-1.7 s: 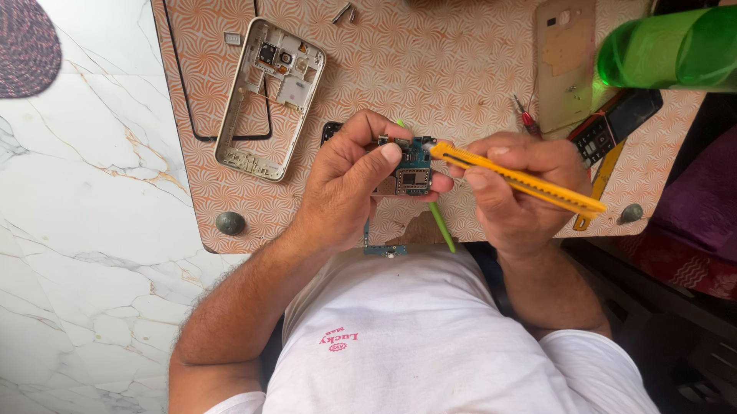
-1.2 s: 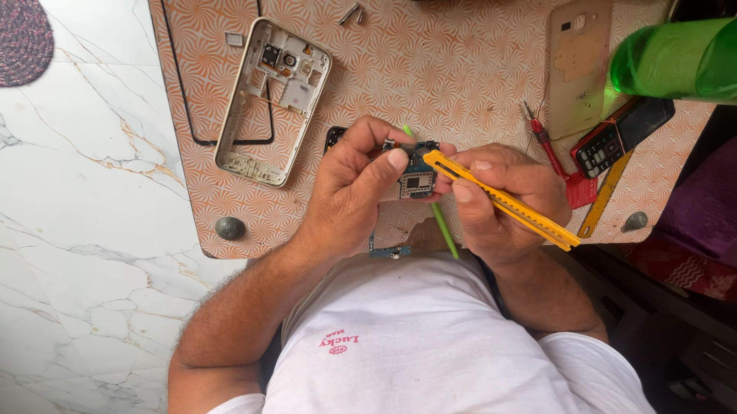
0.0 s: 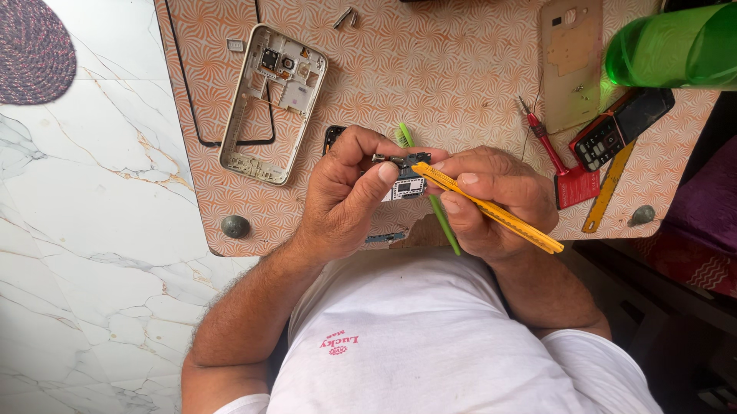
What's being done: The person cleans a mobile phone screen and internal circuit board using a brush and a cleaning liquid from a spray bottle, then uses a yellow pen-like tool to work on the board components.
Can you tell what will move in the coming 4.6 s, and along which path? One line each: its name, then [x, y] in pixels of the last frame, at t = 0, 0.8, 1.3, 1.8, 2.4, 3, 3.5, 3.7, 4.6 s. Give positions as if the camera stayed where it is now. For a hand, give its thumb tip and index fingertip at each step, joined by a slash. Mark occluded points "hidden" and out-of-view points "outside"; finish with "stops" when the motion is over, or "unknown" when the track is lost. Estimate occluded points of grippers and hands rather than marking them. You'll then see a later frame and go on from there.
blue phone circuit board: [408, 178] [406, 176] [405, 174] [402, 174] [396, 177] [394, 175] [393, 176] [391, 179] [388, 186]
yellow utility knife: [487, 208] [481, 204] [505, 177] [467, 214] [462, 208] [455, 201] [451, 201] [448, 206] [465, 199]
left hand: [388, 169]/[395, 163] [389, 164]/[395, 162] [384, 163]/[395, 146] [383, 154]/[395, 145] [374, 161]/[385, 155] [378, 157]/[382, 156] [379, 159]/[382, 156] [376, 162]/[380, 160] [374, 171]/[375, 172]
right hand: [452, 196]/[471, 179] [447, 192]/[468, 177] [472, 180]/[484, 145] [438, 199]/[450, 190] [433, 192]/[447, 183] [429, 189]/[441, 178] [422, 191]/[433, 182] [421, 206]/[431, 189] [433, 192]/[446, 176]

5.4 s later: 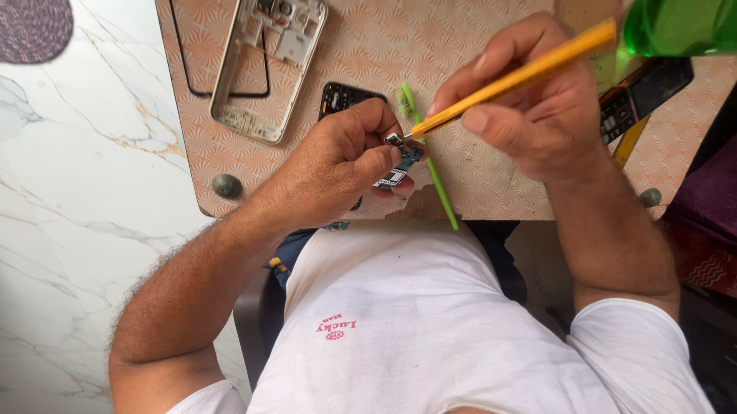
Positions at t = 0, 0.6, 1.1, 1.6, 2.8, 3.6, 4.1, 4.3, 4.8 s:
blue phone circuit board: [397, 167] [412, 111] [421, 98] [424, 131] [416, 133] [417, 128] stops
yellow utility knife: [512, 79] [542, 8] [576, 14] [572, 58] [555, 79] [554, 60] [556, 60] [573, 61] [561, 55]
left hand: [395, 150]/[405, 147] [414, 94]/[420, 95] [409, 103]/[419, 103] [429, 121]/[433, 125] [423, 116]/[428, 123] [426, 111]/[429, 120] [424, 108]/[429, 115] [422, 104]/[427, 110] [425, 102]/[427, 110]
right hand: [475, 112]/[491, 63] [500, 52]/outside [505, 65]/[540, 15] [498, 83]/[536, 36] [471, 86]/[508, 49] [482, 85]/[510, 53] [481, 85]/[505, 45] [493, 70]/[530, 23] [483, 81]/[517, 44]

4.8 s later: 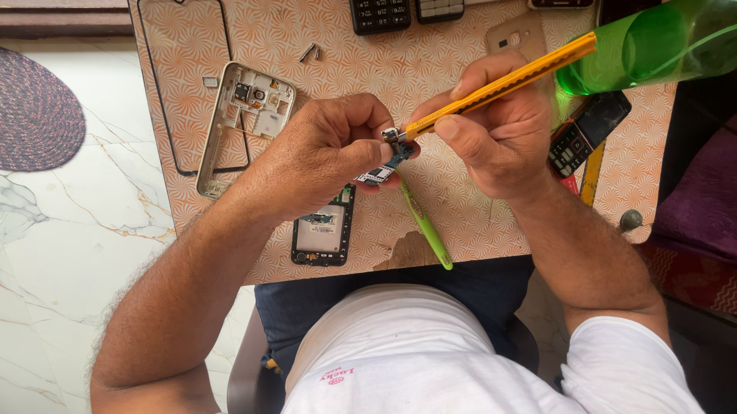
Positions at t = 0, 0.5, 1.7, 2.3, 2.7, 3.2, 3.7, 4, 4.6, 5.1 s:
yellow utility knife: [500, 86] [495, 87] [505, 89] [498, 91] [504, 89] [500, 91] [499, 91] [497, 93] [522, 63] [508, 59]
left hand: [391, 144]/[395, 151] [389, 144]/[395, 149] [390, 142]/[397, 149] [387, 142]/[394, 147] [386, 142]/[394, 145] [384, 141]/[393, 145] [385, 142]/[392, 144] [384, 142]/[392, 144] [380, 142]/[389, 141] [376, 132]/[379, 124]
right hand: [438, 117]/[460, 83] [438, 120]/[459, 87] [453, 121]/[471, 88] [446, 125]/[465, 98] [452, 122]/[471, 93] [448, 123]/[466, 91] [445, 124]/[466, 94] [446, 124]/[464, 95] [470, 103]/[478, 74] [463, 103]/[468, 76]

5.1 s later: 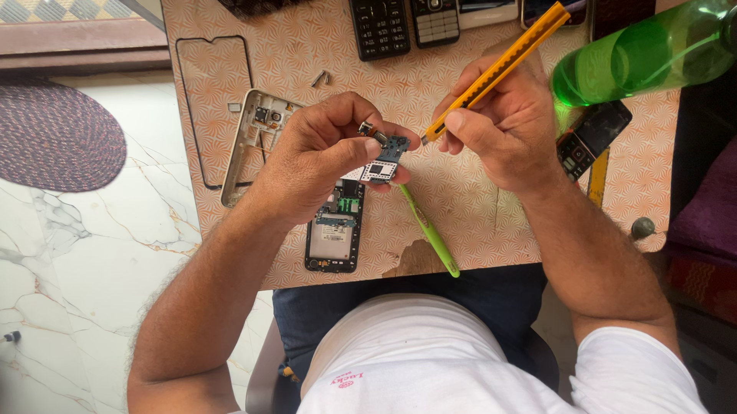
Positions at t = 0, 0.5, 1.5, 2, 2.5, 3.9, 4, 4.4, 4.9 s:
blue phone circuit board: [383, 162] [373, 151] [372, 147] [376, 148] [373, 144] [385, 155] stops
yellow utility knife: [495, 74] [457, 106] [433, 149] stops
green toothbrush: [420, 214] [420, 214] [462, 170] [438, 129] [439, 127] [497, 118] [498, 121] [448, 152] [437, 146]
left hand: [377, 143]/[381, 135] [368, 132]/[372, 126] [362, 129]/[369, 121] [366, 130]/[379, 124] [364, 123]/[373, 116] [372, 139]/[377, 129] [372, 140]/[378, 133] [376, 135]/[382, 130] [376, 132]/[384, 126]
right hand: [459, 114]/[462, 91] [451, 155]/[459, 107] [462, 185]/[469, 160] [449, 144]/[431, 115] [449, 136]/[433, 113] [495, 142]/[498, 101] [501, 149]/[496, 110] [454, 167]/[451, 135] [454, 161]/[439, 129]

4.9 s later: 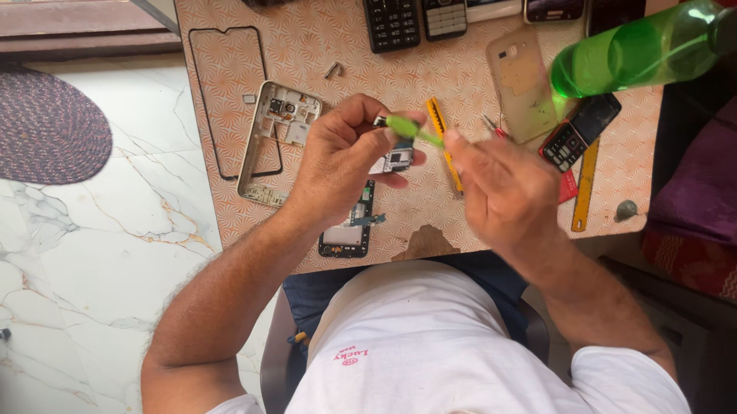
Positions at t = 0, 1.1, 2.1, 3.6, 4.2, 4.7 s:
green toothbrush: [451, 146] [461, 121] [464, 141] [467, 133] [489, 110] [502, 135]
right hand: [464, 159]/[454, 130] [477, 132]/[465, 110] [468, 150]/[455, 123] [478, 136]/[458, 123] [494, 122]/[490, 109] [504, 151]/[503, 114]

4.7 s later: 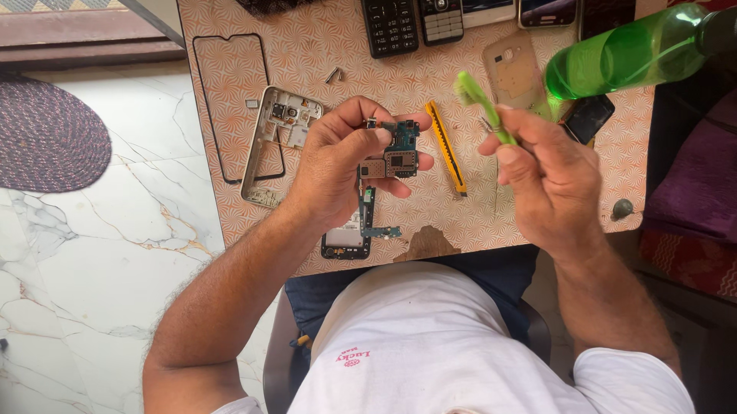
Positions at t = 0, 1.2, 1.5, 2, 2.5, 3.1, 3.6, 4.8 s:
blue phone circuit board: [398, 153] [392, 147] [384, 146] [375, 152] [363, 206] stops
green toothbrush: [501, 132] [504, 146] [512, 148] [664, 174] [651, 133] [616, 103] [612, 104] [601, 116]
left hand: [382, 138]/[390, 123] [407, 134]/[415, 124] [407, 132]/[405, 122] [448, 162]/[459, 130] [732, 54]/[734, 4] outside [694, 6]/[702, 12] [686, 19]/[693, 33]
right hand: [502, 148]/[501, 112] [508, 168]/[500, 137] [514, 167]/[508, 134] [659, 174]/[694, 125] [644, 150]/[667, 109] [615, 118]/[631, 76] [606, 115]/[629, 76] [597, 122]/[621, 88]

